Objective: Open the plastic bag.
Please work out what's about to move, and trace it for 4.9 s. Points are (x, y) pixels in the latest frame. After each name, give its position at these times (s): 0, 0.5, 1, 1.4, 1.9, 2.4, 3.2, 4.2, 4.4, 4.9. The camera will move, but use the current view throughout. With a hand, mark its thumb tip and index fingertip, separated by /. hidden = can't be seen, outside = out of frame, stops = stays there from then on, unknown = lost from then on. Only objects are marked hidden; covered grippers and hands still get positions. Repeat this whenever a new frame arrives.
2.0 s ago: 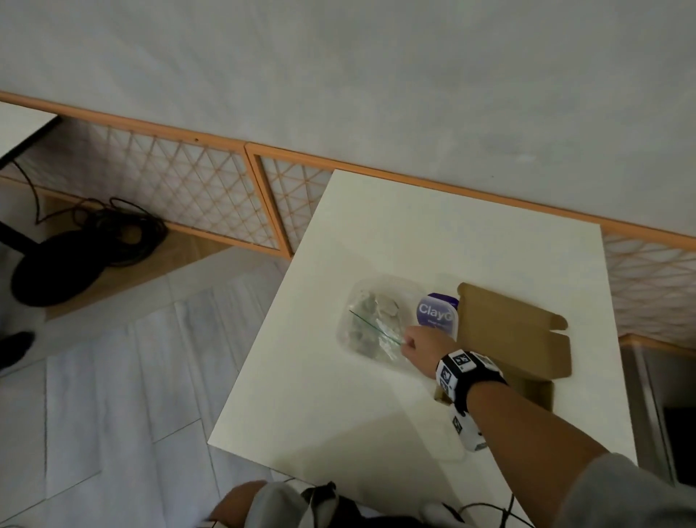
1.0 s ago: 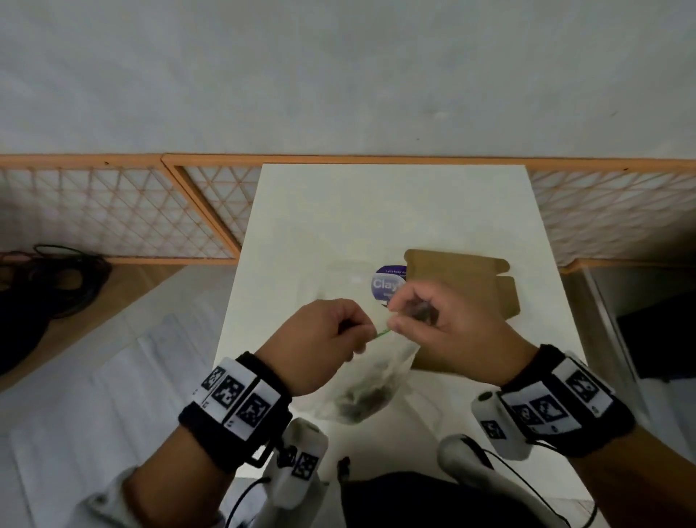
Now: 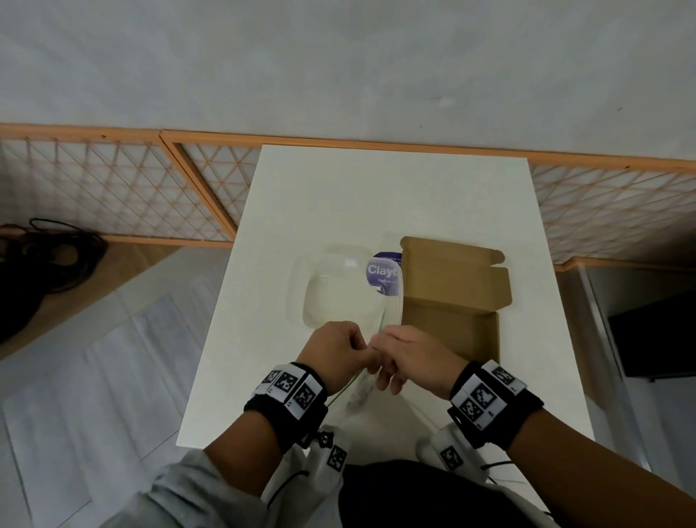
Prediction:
clear plastic zip bag: (360, 388) (366, 385) (373, 360) (372, 349) (373, 349) (358, 342) (356, 331) (355, 350) (354, 358) (351, 347)
left hand: (382, 358)/(359, 358) (379, 333)/(367, 345) (375, 311)/(368, 318) (354, 297)/(354, 300) (337, 343)/(317, 310) (345, 300)/(349, 308) (321, 319)/(320, 324) (342, 328)/(315, 327) (324, 345)/(316, 350) (324, 338)/(325, 345)
right hand: (375, 339)/(375, 359) (382, 334)/(375, 354) (385, 314)/(395, 333) (406, 331)/(426, 335) (413, 322)/(429, 331) (373, 334)/(376, 310) (384, 324)/(384, 328) (389, 332)/(400, 348) (383, 333)/(391, 347) (386, 353)/(380, 353)

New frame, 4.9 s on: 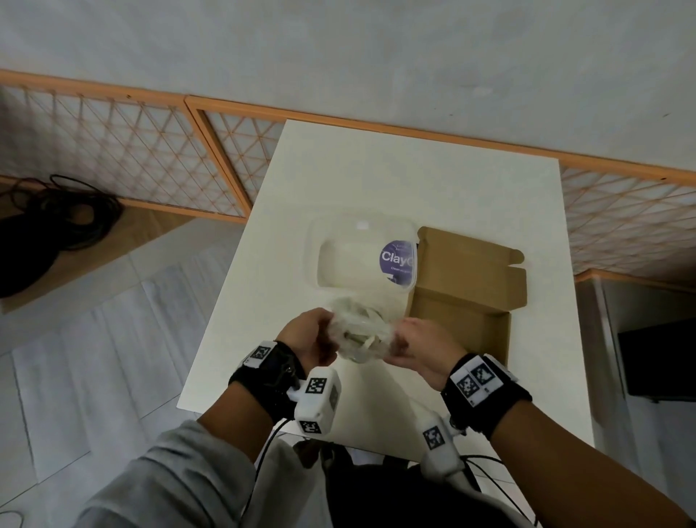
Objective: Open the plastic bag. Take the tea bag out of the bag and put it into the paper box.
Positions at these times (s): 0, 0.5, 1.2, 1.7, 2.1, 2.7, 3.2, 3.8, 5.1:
clear plastic zip bag: (360, 330) (372, 314) (381, 323) (369, 350) (370, 340) (375, 337) (383, 336) (388, 340) (390, 344)
white tea bag: hidden hidden hidden hidden hidden hidden (408, 316) (425, 306) (403, 313)
brown paper box: (467, 296) (467, 296) (467, 296) (467, 296) (467, 296) (468, 292) (481, 283) stops
left hand: (333, 318)/(333, 325) (343, 279)/(355, 296) (371, 319)/(335, 295) (324, 346)/(352, 331) (364, 345)/(352, 316) (363, 335)/(359, 310) (371, 326)/(371, 316) (382, 322)/(375, 320) (398, 300)/(401, 280)
right hand: (394, 340)/(389, 339) (406, 299)/(382, 292) (406, 298)/(405, 313) (395, 339)/(406, 338) (385, 346)/(383, 347) (384, 333)/(394, 346) (416, 308)/(418, 311) (434, 297)/(429, 299) (403, 310)/(397, 307)

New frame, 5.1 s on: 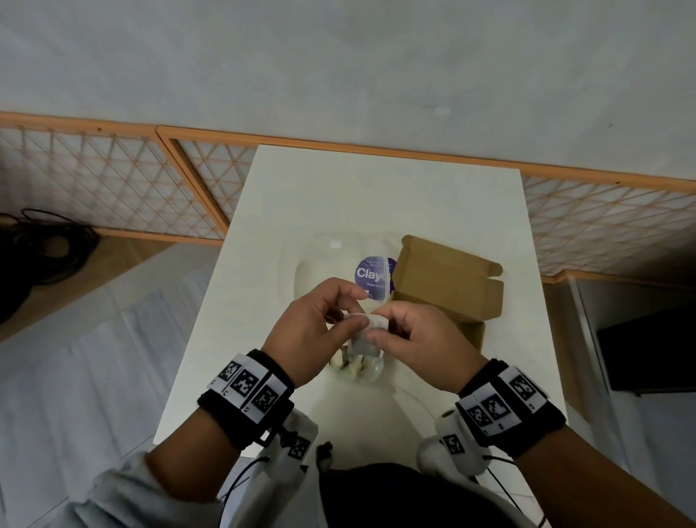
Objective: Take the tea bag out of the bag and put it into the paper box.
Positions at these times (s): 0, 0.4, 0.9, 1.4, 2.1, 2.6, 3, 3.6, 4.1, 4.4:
clear plastic zip bag: (358, 364) (358, 364) (356, 349) stops
white tea bag: (368, 332) (392, 321) (414, 310) (410, 314) (388, 331) (394, 341) (397, 330) (420, 291) (432, 290) (433, 300)
left hand: (363, 320)/(364, 300) (352, 330)/(353, 332) (359, 353)/(352, 361) (355, 336)/(348, 322) (379, 309)/(374, 285) (388, 280)/(384, 260) (398, 250)/(397, 237) (413, 296)/(410, 275) (421, 289)/(422, 276) (399, 303)/(397, 295)
right hand: (367, 329)/(363, 326) (395, 322)/(390, 298) (420, 313)/(419, 314) (414, 312)/(423, 303) (387, 327)/(393, 335) (394, 332)/(389, 333) (401, 323)/(403, 300) (424, 294)/(430, 259) (433, 291)/(426, 282) (436, 298)/(430, 297)

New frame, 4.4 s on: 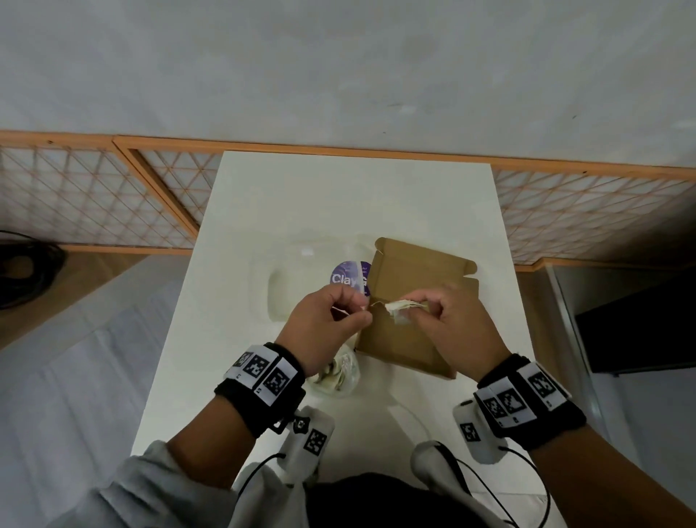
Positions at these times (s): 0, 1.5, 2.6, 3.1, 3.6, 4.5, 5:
clear plastic zip bag: (337, 372) (337, 372) (308, 354) (304, 358) (282, 389) stops
white tea bag: (402, 309) (378, 317) stops
white tea bag: hidden hidden (298, 367) (302, 362) (309, 344) (273, 354) (265, 359)
left hand: (367, 315)/(365, 307) (289, 367)/(287, 370) (298, 374)/(303, 352) (307, 372)/(304, 346) (325, 359)/(322, 319) (275, 354)/(273, 359) (269, 361)/(269, 364)
right hand: (404, 308)/(398, 307) (372, 342)/(378, 340) (322, 363)/(313, 365) (334, 350)/(336, 355) (341, 345)/(337, 349) (335, 360)/(324, 352) (344, 343)/(345, 352)

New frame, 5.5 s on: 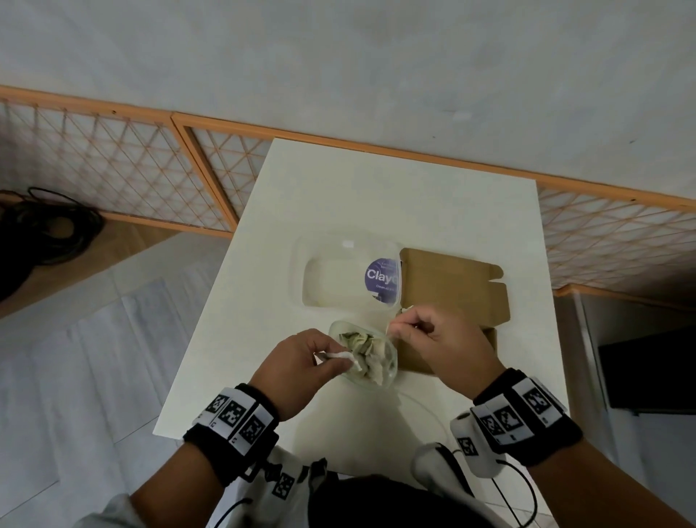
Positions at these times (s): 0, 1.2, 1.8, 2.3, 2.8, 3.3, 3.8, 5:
clear plastic zip bag: (365, 354) (365, 354) (374, 352) (398, 366) stops
white tea bag: (376, 354) (410, 331) (427, 325) (451, 301) (486, 265) (494, 320) (467, 326) (454, 317)
white tea bag: (341, 358) (384, 355) (365, 356) (385, 358) (399, 339) (393, 326) hidden (446, 363)
left hand: (350, 361)/(346, 364) (398, 364)/(389, 366) (365, 366)/(352, 367) (422, 389)/(415, 384) (403, 334)/(402, 341) (372, 305)/(397, 320) (475, 330)/(479, 325) (472, 336)/(465, 342)
right hand: (393, 325)/(391, 332) (447, 272)/(435, 292) (497, 235)/(471, 250) (513, 241)/(482, 264) (665, 150)/(605, 178) (612, 195)/(566, 216) (547, 225)/(513, 239) (480, 303)/(476, 311)

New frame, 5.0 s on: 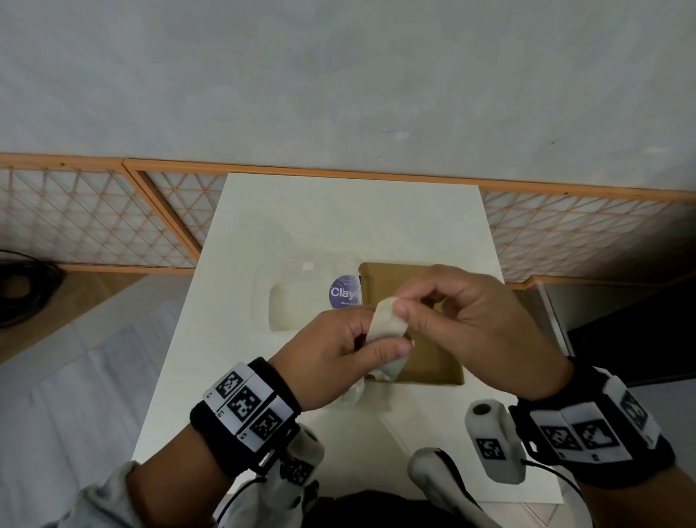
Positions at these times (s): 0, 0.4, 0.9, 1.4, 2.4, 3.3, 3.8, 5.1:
white tea bag: (386, 322) (450, 335) (378, 321) (382, 314) (384, 329) (375, 329) (387, 329) (393, 345)
white tea bag: (386, 366) (359, 315) (368, 295) (366, 311) (361, 324) (359, 327) (368, 331) (388, 349)
left hand: (404, 337)/(404, 344) (349, 305)/(367, 290) (368, 300)/(367, 253) (370, 288)/(365, 253) (367, 278)/(365, 267) (343, 273)/(353, 272) (380, 302)/(386, 290) (348, 335)/(348, 334)
right hand: (403, 306)/(400, 313) (461, 315)/(458, 321) (390, 299)/(390, 305) (393, 288)/(394, 294) (388, 306)/(386, 308) (387, 317)/(388, 322) (393, 303)/(389, 307) (394, 345)/(402, 356)

